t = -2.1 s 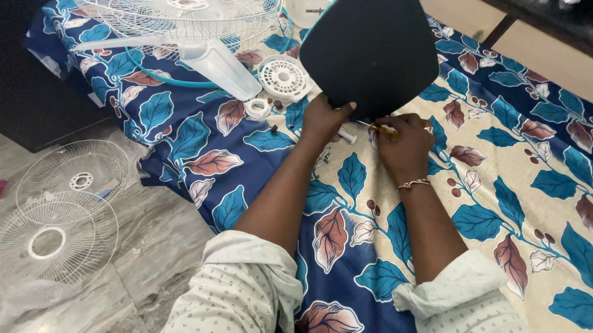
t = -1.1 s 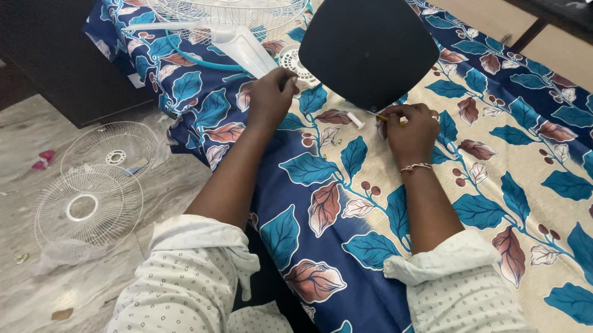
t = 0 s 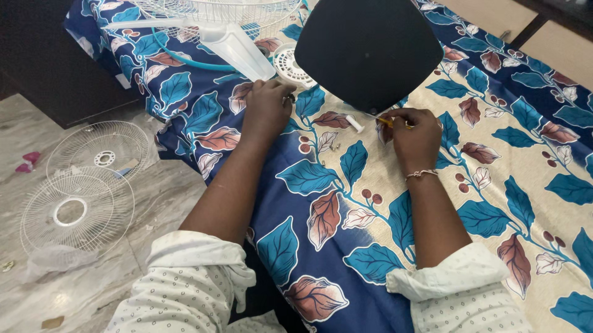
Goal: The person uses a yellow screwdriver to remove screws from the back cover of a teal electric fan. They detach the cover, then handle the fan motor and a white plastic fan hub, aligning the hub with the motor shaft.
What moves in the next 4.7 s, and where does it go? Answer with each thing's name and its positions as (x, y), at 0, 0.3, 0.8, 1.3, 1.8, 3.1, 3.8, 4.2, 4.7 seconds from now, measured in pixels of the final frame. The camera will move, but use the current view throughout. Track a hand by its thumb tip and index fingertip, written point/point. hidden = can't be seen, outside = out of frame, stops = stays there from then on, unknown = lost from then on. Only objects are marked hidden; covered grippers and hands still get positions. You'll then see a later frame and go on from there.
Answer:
small black rubber foot: hidden hidden hidden (301, 90) (367, 100) (372, 104) stops
left hand: (289, 98)/(293, 91) (290, 96)/(292, 93) (292, 99)/(290, 95) (300, 89)/(297, 87) (368, 100)/(365, 99) (369, 103)/(371, 98) (367, 100)/(364, 97) stops
right hand: (399, 120)/(391, 113) (400, 118)/(392, 112) (399, 117)/(393, 112) (388, 114)/(387, 91) (369, 111)/(373, 91) (374, 111)/(378, 84) (379, 106)/(381, 98) (373, 107)/(380, 105) (369, 110)/(376, 107)

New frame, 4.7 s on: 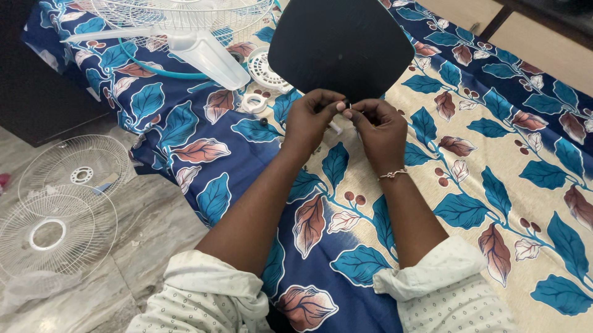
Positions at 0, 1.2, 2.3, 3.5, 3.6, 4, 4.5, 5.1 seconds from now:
small black rubber foot: (347, 107) (346, 107) (349, 106) (349, 106) (348, 106) (350, 106) (357, 107) (359, 104)
left hand: (344, 105)/(343, 99) (345, 108)/(343, 102) (344, 104)/(343, 100) (344, 104)/(345, 102) (345, 105)/(344, 101) (348, 105)/(347, 100) (323, 86)/(322, 83) (279, 69)/(268, 50)
right hand: (346, 113)/(354, 108) (347, 111)/(351, 110) (351, 108)/(354, 105) (354, 105)/(353, 108) (352, 106)/(353, 109) (351, 107)/(351, 105) (358, 109)/(358, 104) (358, 109)/(360, 99)

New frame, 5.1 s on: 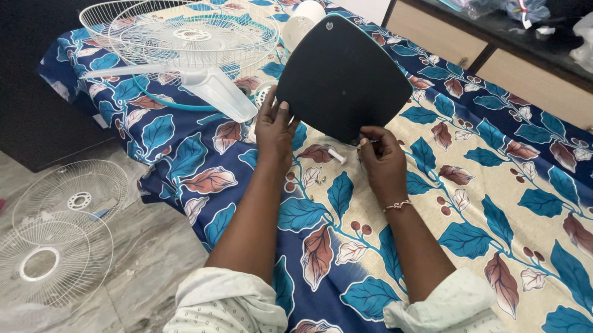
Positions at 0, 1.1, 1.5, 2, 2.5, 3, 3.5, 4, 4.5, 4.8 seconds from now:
yellow screwdriver: hidden (370, 154) (370, 154) (370, 154) (369, 149) (368, 144) (307, 123) (307, 118) (302, 118) (300, 119)
small black rubber foot: (361, 137) (291, 98) stops
left hand: (287, 105)/(276, 87) (292, 107)/(281, 84) (291, 106)/(282, 85) (287, 100)/(286, 88) stops
right hand: (362, 141)/(362, 132) (294, 103)/(295, 93) (293, 99)/(296, 90) (296, 104)/(297, 95) (365, 146)/(364, 143) (375, 155)/(385, 145) (314, 127)/(319, 115) (314, 122)/(318, 112) (312, 122)/(315, 112) (308, 120)/(313, 111)

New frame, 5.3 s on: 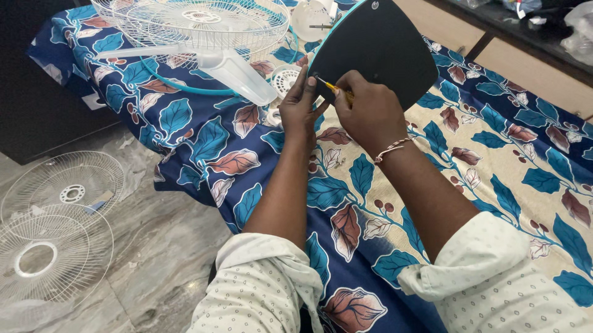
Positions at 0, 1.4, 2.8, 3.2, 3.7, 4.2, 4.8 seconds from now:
yellow screwdriver: (335, 89) (322, 81) (328, 84) (325, 84) (328, 88) (327, 86) (319, 86)
right hand: (340, 91)/(342, 88) (323, 78)/(337, 78) (331, 82)/(339, 86) (325, 89)/(337, 92) (328, 92)/(334, 83) (327, 87)/(320, 98) (318, 87)/(327, 97)

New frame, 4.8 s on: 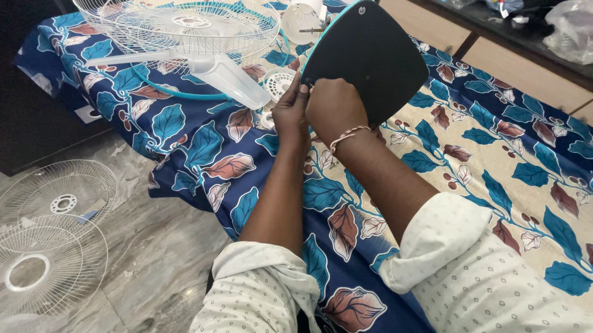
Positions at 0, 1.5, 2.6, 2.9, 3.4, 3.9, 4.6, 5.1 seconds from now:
yellow screwdriver: (311, 88) hidden (311, 93) (314, 93) hidden hidden (327, 108) (322, 89)
right hand: (310, 89)/(319, 98) (311, 102)/(317, 104) (312, 91)/(320, 99) (316, 97)/(324, 92) (316, 91)/(312, 103) (320, 97)/(326, 88) (318, 90)/(322, 102) (324, 95)/(329, 95)

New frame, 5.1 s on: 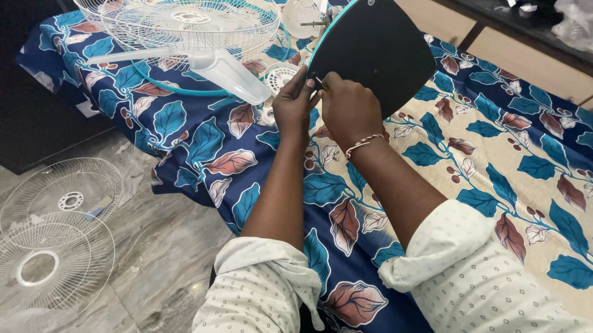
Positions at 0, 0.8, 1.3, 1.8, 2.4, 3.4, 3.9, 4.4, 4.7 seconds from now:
yellow screwdriver: (322, 84) (324, 91) (381, 129) (382, 136) (383, 138) (387, 131) stops
small black rubber foot: hidden hidden hidden (289, 132) (283, 134) (388, 115) (387, 113) (387, 119) (388, 119)
left hand: (311, 82)/(306, 67) (310, 84)/(304, 71) (295, 85)/(299, 77) (276, 87)/(279, 80) (283, 134)/(281, 131) (383, 119)/(382, 109) (383, 107)/(383, 106) (382, 113)/(377, 104) (383, 113)/(374, 101)
right hand: (324, 91)/(329, 90) (329, 84)/(330, 93) (382, 133)/(377, 124) (389, 140)/(380, 129) (393, 136)/(383, 131) (387, 122)/(391, 107) (390, 119)/(392, 114) (387, 125)/(388, 119) (388, 124)/(388, 118)

